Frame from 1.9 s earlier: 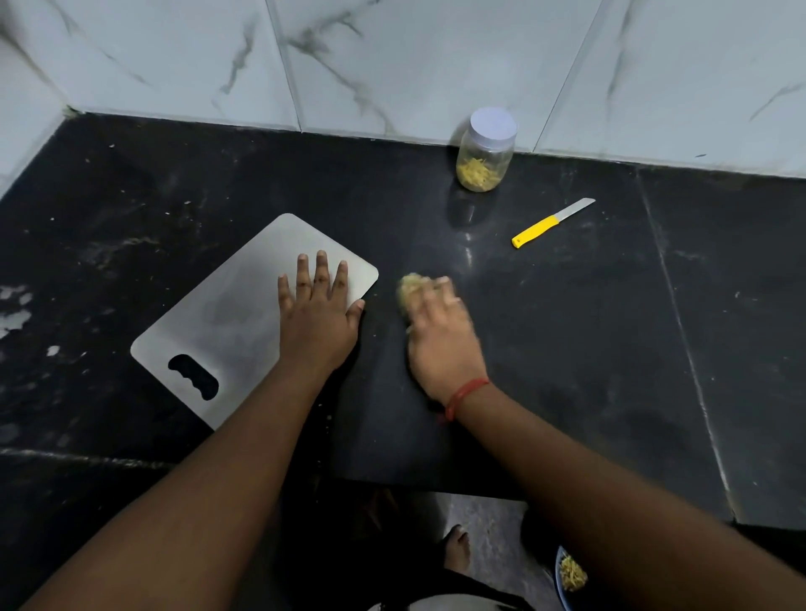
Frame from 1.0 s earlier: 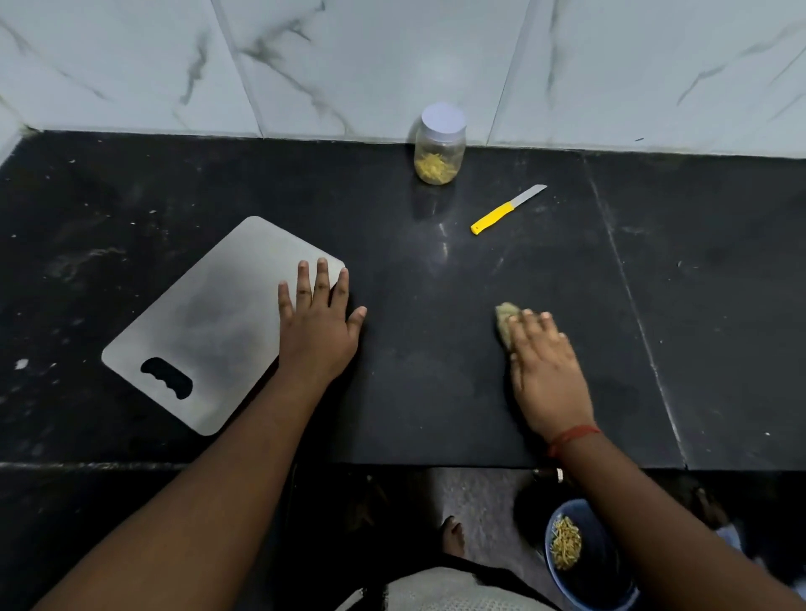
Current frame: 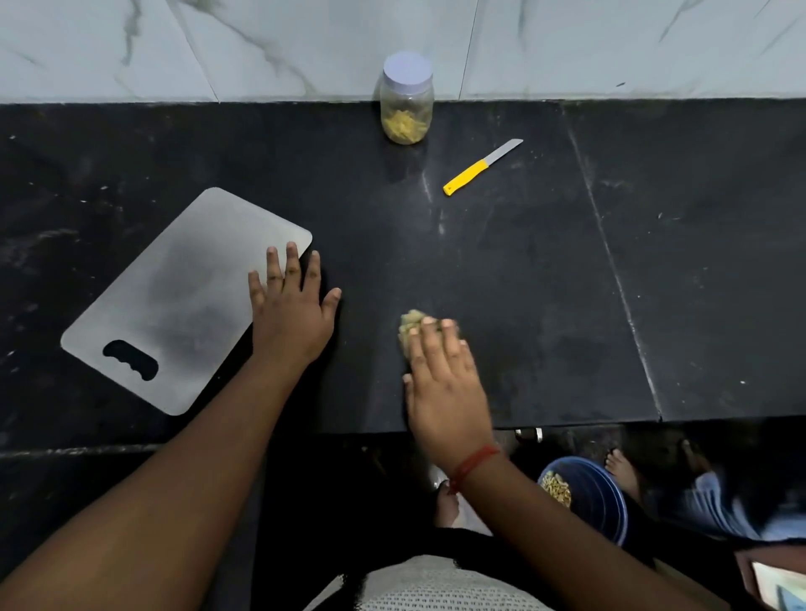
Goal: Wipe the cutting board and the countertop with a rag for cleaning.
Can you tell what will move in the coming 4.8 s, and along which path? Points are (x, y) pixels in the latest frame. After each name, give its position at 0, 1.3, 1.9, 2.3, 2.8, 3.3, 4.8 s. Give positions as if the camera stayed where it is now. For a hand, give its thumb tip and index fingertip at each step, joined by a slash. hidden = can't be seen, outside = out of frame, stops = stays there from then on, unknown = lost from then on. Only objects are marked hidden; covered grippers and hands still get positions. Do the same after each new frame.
green checked rag: (413, 330) (262, 352) (262, 394) (268, 366) (347, 326) (347, 321) (554, 227)
left hand: (332, 287)/(308, 250) (242, 283)/(209, 250) (233, 293)/(199, 262) (258, 278)/(227, 245) (273, 279)/(244, 247) (291, 268)/(262, 237) (503, 233)/(477, 199)
right hand: (413, 376)/(419, 331) (288, 389)/(261, 352) (302, 415)/(266, 385) (307, 393)/(275, 360) (374, 356)/(352, 317) (377, 357)/(354, 319) (568, 252)/(571, 220)

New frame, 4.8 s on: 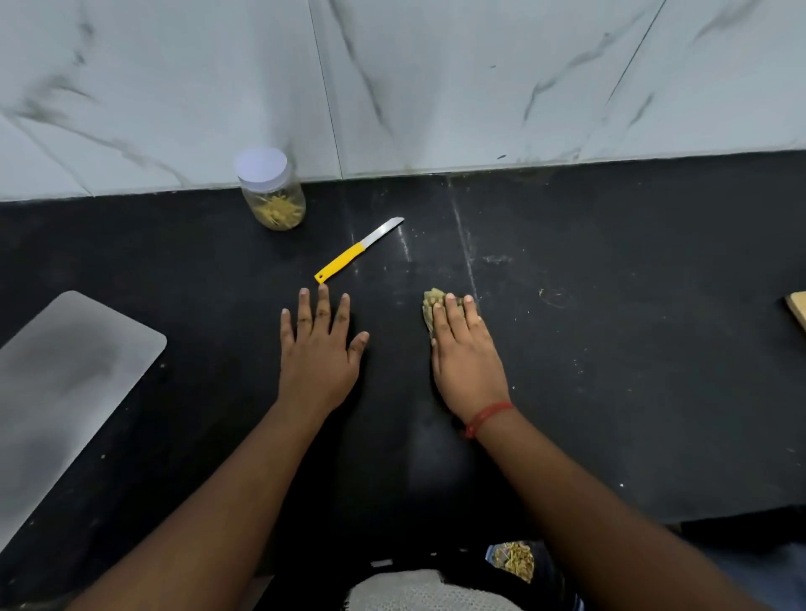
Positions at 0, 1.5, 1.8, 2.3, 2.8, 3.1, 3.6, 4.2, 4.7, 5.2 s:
green checked rag: (433, 310) (427, 201) stops
steel cutting board: (50, 403) (50, 403) (50, 403) (46, 415) (44, 412) (105, 379) (326, 370) (358, 398) (357, 402) (356, 406)
left hand: (361, 331)/(341, 292) (165, 371)/(132, 338) (10, 446)/outside outside outside outside (205, 345)/(219, 342) (236, 365)/(233, 374) (235, 357)/(234, 361) (245, 227)/(228, 215)
right hand: (440, 342)/(444, 306) (228, 321)/(233, 277) (94, 374)/(96, 327) (71, 374)/(100, 337) (78, 361)/(109, 334) (163, 306)/(185, 298) (421, 339)/(424, 341) (461, 361)/(464, 364) (453, 352)/(459, 349) (319, 238)/(331, 225)

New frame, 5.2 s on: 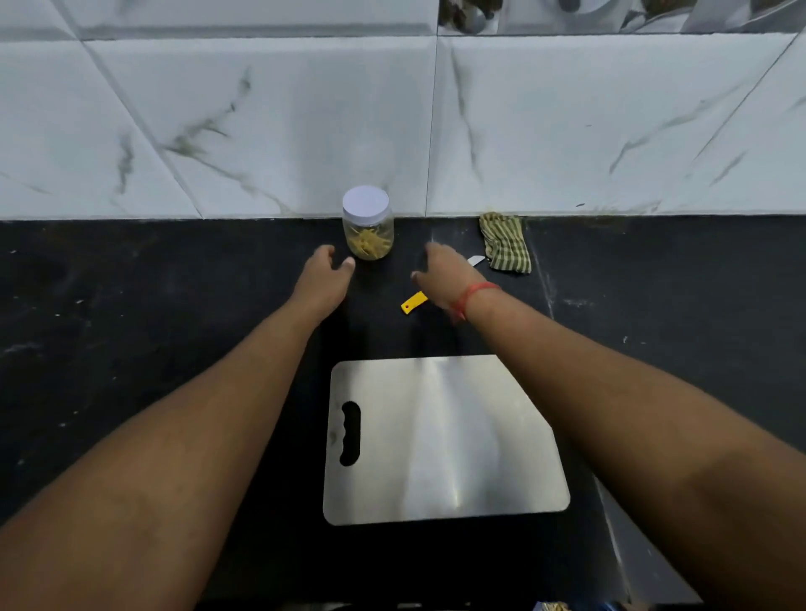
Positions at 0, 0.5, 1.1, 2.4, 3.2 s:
clear jar with white lid: (368, 223) (368, 223) (434, 336) (438, 368) (438, 368)
yellow-handled knife: (422, 296) (422, 296) (422, 296) (457, 287) (455, 331)
left hand: (351, 257)/(332, 244) (355, 228)/(349, 211) (398, 351)/(404, 332) (383, 301)/(371, 275) (371, 320)/(383, 322)
right hand: (416, 272)/(425, 260) (378, 233)/(386, 222) (476, 370)/(460, 325) (446, 296)/(451, 289) (488, 331)/(489, 327)

